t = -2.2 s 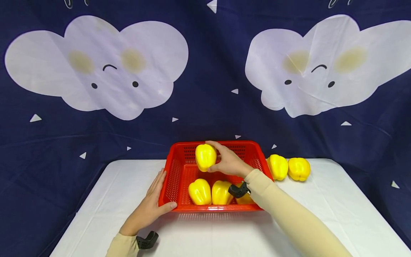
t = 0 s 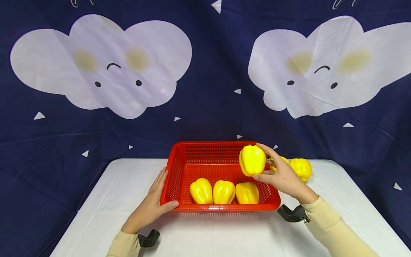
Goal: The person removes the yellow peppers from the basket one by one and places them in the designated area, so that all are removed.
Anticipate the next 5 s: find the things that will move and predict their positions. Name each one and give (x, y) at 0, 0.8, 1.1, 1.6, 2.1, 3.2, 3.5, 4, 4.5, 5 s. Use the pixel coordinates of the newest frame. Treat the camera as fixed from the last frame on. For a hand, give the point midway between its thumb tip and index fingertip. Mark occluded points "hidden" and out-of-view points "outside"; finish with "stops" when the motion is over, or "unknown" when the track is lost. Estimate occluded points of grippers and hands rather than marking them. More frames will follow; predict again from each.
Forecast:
yellow bell pepper: (252, 160) (270, 164) (277, 165) (291, 165) (303, 165) (319, 164) (322, 164) (329, 166) (328, 168) (327, 172)
right hand: (256, 161) (274, 163) (280, 163) (294, 163) (306, 163) (322, 162) (325, 162) (331, 164) (332, 167) (330, 171)

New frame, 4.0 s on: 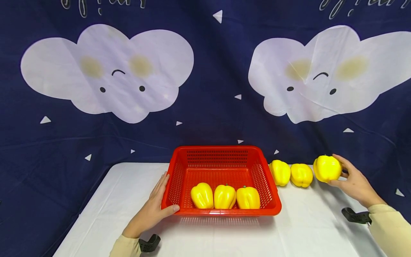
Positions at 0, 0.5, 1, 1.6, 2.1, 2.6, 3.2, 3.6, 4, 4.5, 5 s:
right hand: (332, 169) (333, 172) (331, 176) (331, 177) (330, 175) (334, 173) (321, 157) (296, 153) (272, 154) (248, 157) (230, 162)

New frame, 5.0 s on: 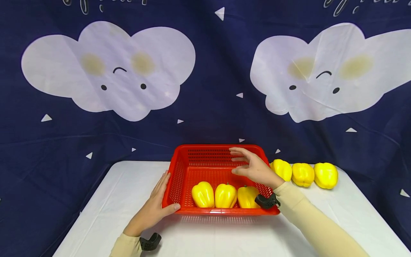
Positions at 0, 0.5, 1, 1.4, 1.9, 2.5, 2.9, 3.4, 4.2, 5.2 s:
yellow bell pepper: (203, 195) (203, 195) (203, 195) (203, 195) (203, 195) (203, 194) (202, 193) (203, 186) (219, 177) (242, 179)
right hand: (231, 161) (216, 166) (205, 178) (201, 186) (202, 190) (205, 195) (204, 194) (205, 187) (221, 177) (244, 177)

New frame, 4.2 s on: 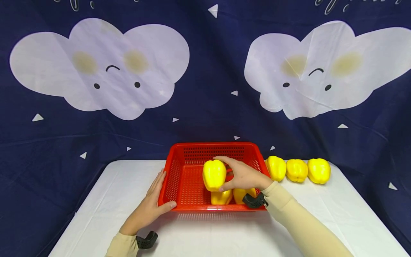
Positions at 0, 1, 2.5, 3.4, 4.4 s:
yellow bell pepper: (215, 175) (237, 176) (270, 178) (285, 180) (288, 187)
right hand: (216, 174) (239, 174) (275, 177) (290, 180) (295, 187)

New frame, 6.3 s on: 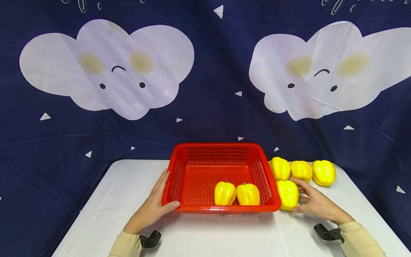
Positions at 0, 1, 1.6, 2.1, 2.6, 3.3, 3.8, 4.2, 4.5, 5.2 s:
right hand: (291, 194) (289, 190) (289, 173) (272, 163) (250, 160) (231, 163) (224, 174) (222, 182) (222, 186) (221, 194)

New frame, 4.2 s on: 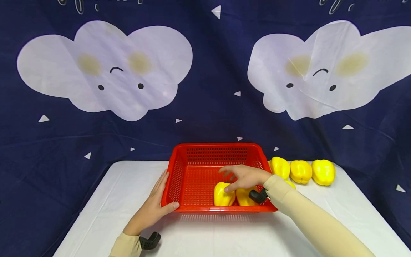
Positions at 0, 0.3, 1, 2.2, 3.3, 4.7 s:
yellow bell pepper: (224, 194) (224, 194) (222, 194) (216, 189) (231, 179) (260, 179)
right hand: (222, 183) (221, 187) (220, 194) (214, 191) (232, 179) (265, 178)

